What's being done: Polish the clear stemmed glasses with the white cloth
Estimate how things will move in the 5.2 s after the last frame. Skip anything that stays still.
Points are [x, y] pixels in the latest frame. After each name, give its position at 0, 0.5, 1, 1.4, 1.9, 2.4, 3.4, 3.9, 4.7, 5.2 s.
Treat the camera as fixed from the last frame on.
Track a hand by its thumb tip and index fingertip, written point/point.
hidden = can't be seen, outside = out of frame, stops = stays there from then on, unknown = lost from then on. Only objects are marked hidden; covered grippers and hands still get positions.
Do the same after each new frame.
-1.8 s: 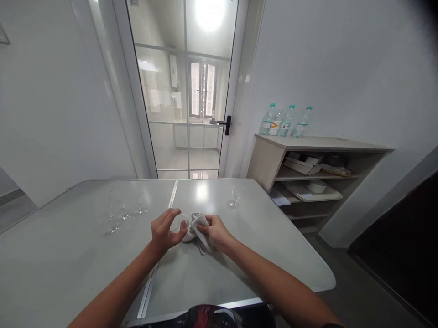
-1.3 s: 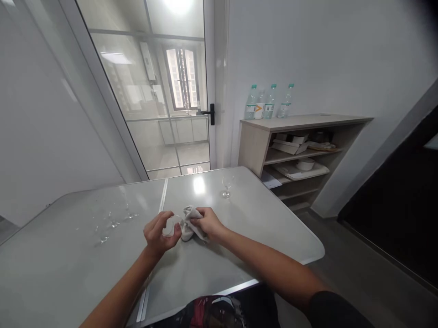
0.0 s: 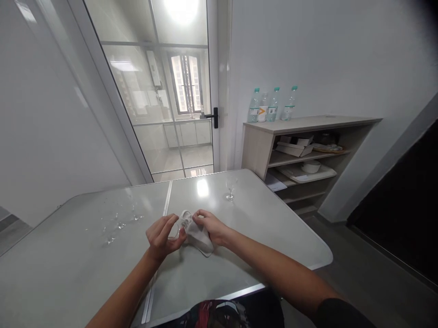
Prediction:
white cloth: [196, 233] [193, 226] [191, 228] [194, 228] [193, 231] [194, 237] [229, 234] [249, 224] [205, 223] [194, 221]
clear stemmed glass: [179, 229] [182, 230] [181, 233] [180, 233] [180, 231] [180, 224] [195, 217] [232, 201] stops
left hand: [181, 225]/[181, 219] [186, 228]/[185, 222] [186, 229]/[186, 223] [185, 228]/[185, 222] [184, 227]/[183, 220] [179, 215]/[178, 210] [190, 216]/[186, 201] [188, 215]/[187, 210] [204, 228]/[204, 218] [179, 211]/[176, 214]
right hand: [191, 216]/[195, 218] [192, 226]/[194, 223] [190, 226]/[191, 224] [191, 228]/[191, 224] [189, 226]/[189, 226] [198, 231]/[192, 229] [200, 246]/[196, 230] [222, 222]/[222, 219] [201, 207]/[197, 206] [206, 205]/[199, 207]

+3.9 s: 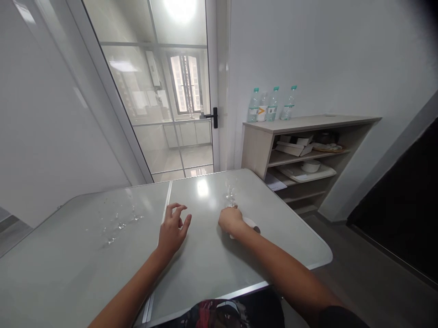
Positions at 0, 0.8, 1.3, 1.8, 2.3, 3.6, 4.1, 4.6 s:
white cloth: [249, 224] [205, 223] [194, 221] [197, 214] [198, 222] [192, 226] [196, 225] [197, 219]
clear stemmed glass: [135, 211] [135, 211] [135, 211] [135, 211] [135, 211] [134, 208] [158, 204] [189, 219]
left hand: [188, 215]/[187, 210] [204, 228]/[204, 218] [179, 211]/[177, 215] [180, 217]/[177, 209] [176, 210]/[179, 210] [146, 208]/[134, 210] [163, 204]/[162, 207] [191, 225]/[183, 224]
right hand: [222, 222]/[223, 219] [201, 207]/[197, 206] [206, 205]/[200, 207] [209, 201]/[208, 191] [211, 202]/[206, 193] [204, 216]/[203, 219] [202, 212]/[207, 211] [197, 219]/[193, 202]

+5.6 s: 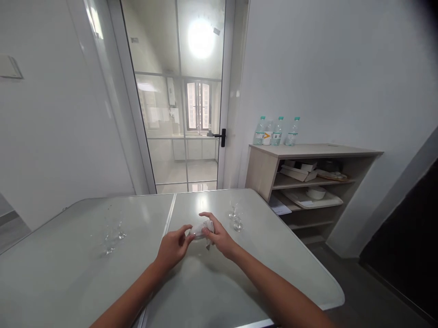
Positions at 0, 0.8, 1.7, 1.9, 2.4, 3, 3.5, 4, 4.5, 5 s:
white cloth: [206, 231] [204, 236] [205, 233] [204, 233] [206, 234] [209, 233] [202, 226] [208, 231] [202, 218] [208, 236]
clear stemmed glass: [197, 232] [197, 238] [196, 242] [197, 238] [197, 240] [200, 237] [196, 231] [200, 241] [195, 239] [203, 244]
left hand: [195, 235]/[194, 230] [195, 234]/[192, 239] [197, 231]/[192, 246] [197, 234]/[194, 242] [196, 231]/[194, 245] [199, 235]/[198, 244] [195, 232]/[192, 244] [198, 241]/[195, 252] [201, 240]/[192, 249] [201, 251]/[194, 253]
right hand: [203, 230]/[200, 216] [202, 232]/[197, 217] [208, 227]/[200, 223] [207, 228]/[202, 224] [208, 224]/[202, 223] [209, 219]/[206, 221] [213, 214]/[203, 215] [214, 214]/[204, 221] [198, 240]/[190, 233] [205, 225]/[203, 232]

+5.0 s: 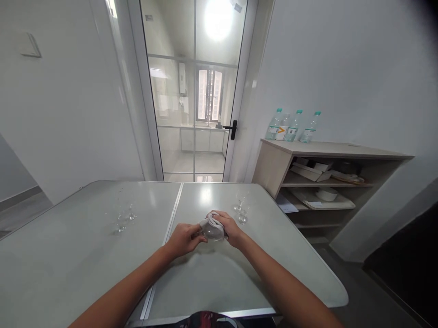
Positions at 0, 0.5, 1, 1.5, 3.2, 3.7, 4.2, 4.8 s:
white cloth: [214, 225] [209, 221] [206, 224] [198, 242] [198, 246] hidden hidden [205, 247]
clear stemmed glass: [209, 232] [202, 218] [197, 216] stops
left hand: [205, 238]/[199, 239] [202, 220]/[205, 226] [203, 221]/[210, 222] [195, 215]/[198, 210] [198, 219]/[198, 212] [197, 216]/[197, 211] stops
right hand: [211, 215]/[209, 221] [210, 214]/[203, 210] [201, 221]/[198, 218] [197, 230]/[196, 232] [198, 237]/[198, 230] unknown

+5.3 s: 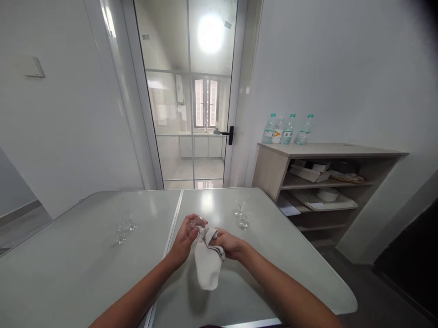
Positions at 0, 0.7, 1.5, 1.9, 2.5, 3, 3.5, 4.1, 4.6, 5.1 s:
white cloth: [208, 259] [207, 256] [214, 235] [211, 239] [207, 239] [204, 249] [208, 240] [198, 233] [204, 228] [208, 229]
clear stemmed glass: [198, 228] [201, 241] [208, 243] [203, 241] [193, 227] [194, 224] [199, 233] [195, 236] [197, 234] [197, 225]
left hand: [196, 227]/[197, 218] [206, 255]/[201, 228] [210, 256]/[212, 233] [208, 252]/[208, 231] [196, 230]/[193, 213] [193, 227]/[193, 212] [202, 242]/[199, 220] [200, 236]/[201, 226] [203, 239]/[203, 224] [200, 233]/[197, 216]
right hand: [203, 243]/[204, 243] [201, 243]/[204, 243] [207, 230]/[210, 230] [207, 227]/[208, 231] [210, 243]/[202, 235] [204, 238]/[204, 237] [205, 228]/[207, 230] [206, 242]/[195, 224] [207, 233]/[200, 218] [202, 236]/[199, 238]

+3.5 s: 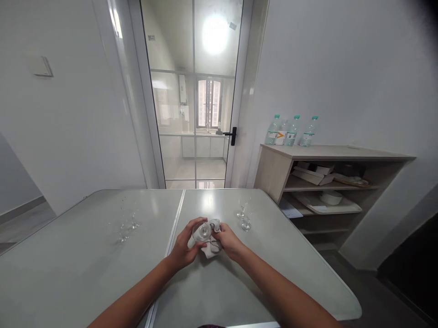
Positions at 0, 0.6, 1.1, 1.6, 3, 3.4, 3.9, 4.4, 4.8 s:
white cloth: [210, 241] [201, 233] [206, 228] [210, 229] [202, 260] [203, 262] [218, 241] stops
clear stemmed glass: [201, 233] [197, 236] [199, 235] [199, 225] [197, 226] [199, 227] [223, 213] [230, 210] [232, 209]
left hand: [204, 242]/[201, 220] [202, 236]/[203, 226] [205, 240]/[206, 224] [202, 233]/[199, 217] [201, 225]/[193, 214] [202, 227]/[195, 215] [196, 220]/[194, 215] [197, 222]/[195, 218] [197, 222]/[195, 218]
right hand: [207, 229]/[209, 231] [208, 242]/[197, 224] [209, 234]/[203, 218] [204, 236]/[201, 239] [207, 261]/[195, 242] [208, 262]/[198, 245] [223, 239]/[221, 226] [224, 235]/[227, 221] [227, 235]/[228, 221]

